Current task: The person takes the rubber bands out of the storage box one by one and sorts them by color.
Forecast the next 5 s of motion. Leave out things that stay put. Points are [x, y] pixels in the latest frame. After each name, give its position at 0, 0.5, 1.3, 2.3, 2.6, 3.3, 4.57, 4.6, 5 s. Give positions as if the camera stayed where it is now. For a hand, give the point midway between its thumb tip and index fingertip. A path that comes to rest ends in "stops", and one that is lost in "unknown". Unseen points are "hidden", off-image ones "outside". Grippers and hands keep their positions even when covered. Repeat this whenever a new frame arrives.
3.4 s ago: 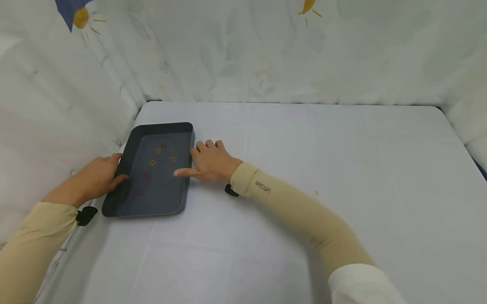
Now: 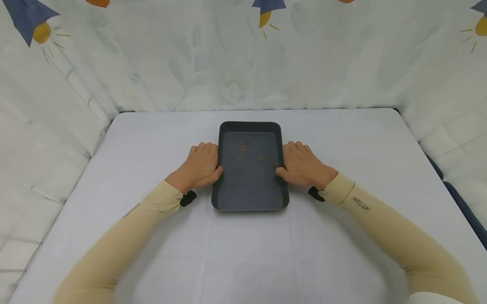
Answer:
dark gray storage tray: [250, 166] [272, 169] [293, 173] stops
red rubber band: [234, 187] [234, 187] [234, 187] [234, 187] [234, 187] [234, 187] [282, 191] stops
left hand: [208, 162] [228, 165] [247, 168] [249, 170] [249, 170] [252, 162] [270, 197] [270, 197] [269, 192]
right hand: [277, 164] [301, 168] [321, 173] [318, 160] stops

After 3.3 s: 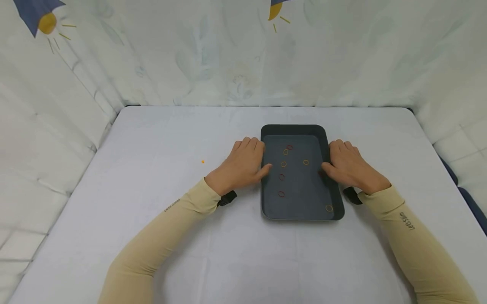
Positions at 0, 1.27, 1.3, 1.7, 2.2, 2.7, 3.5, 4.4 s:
red rubber band: [281, 193] [282, 195] [282, 195] [282, 190] [266, 174] [230, 155] [216, 160] [213, 160]
left hand: [258, 160] [275, 197] [275, 197] [274, 192] [257, 175] [221, 157] [206, 160] [202, 162]

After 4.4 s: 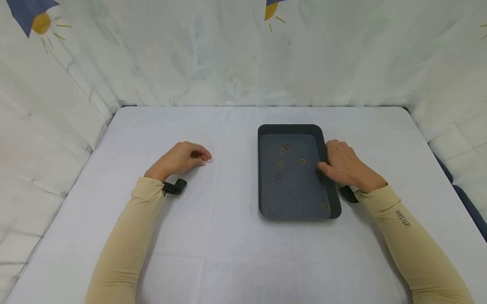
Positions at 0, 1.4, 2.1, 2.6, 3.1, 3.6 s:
left hand: [199, 162] [193, 156] [210, 153] [238, 157] [266, 162] [276, 172]

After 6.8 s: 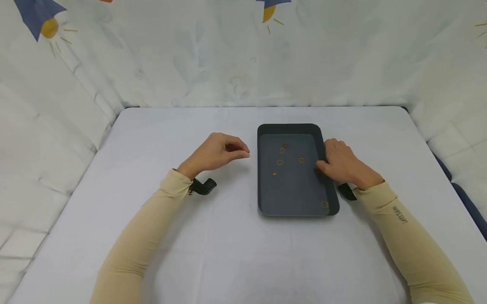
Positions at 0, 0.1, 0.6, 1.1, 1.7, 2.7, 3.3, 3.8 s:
red rubber band: hidden [247, 155] [233, 156] [226, 156] [222, 159] [217, 160] stops

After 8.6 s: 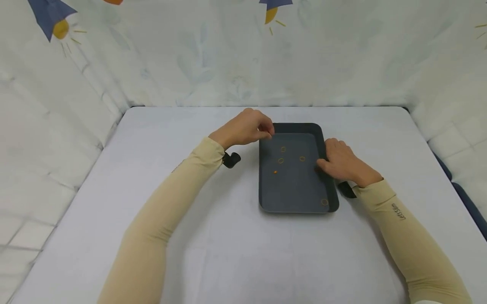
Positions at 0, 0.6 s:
red rubber band: [272, 137] [256, 137]
left hand: [263, 137] [248, 137]

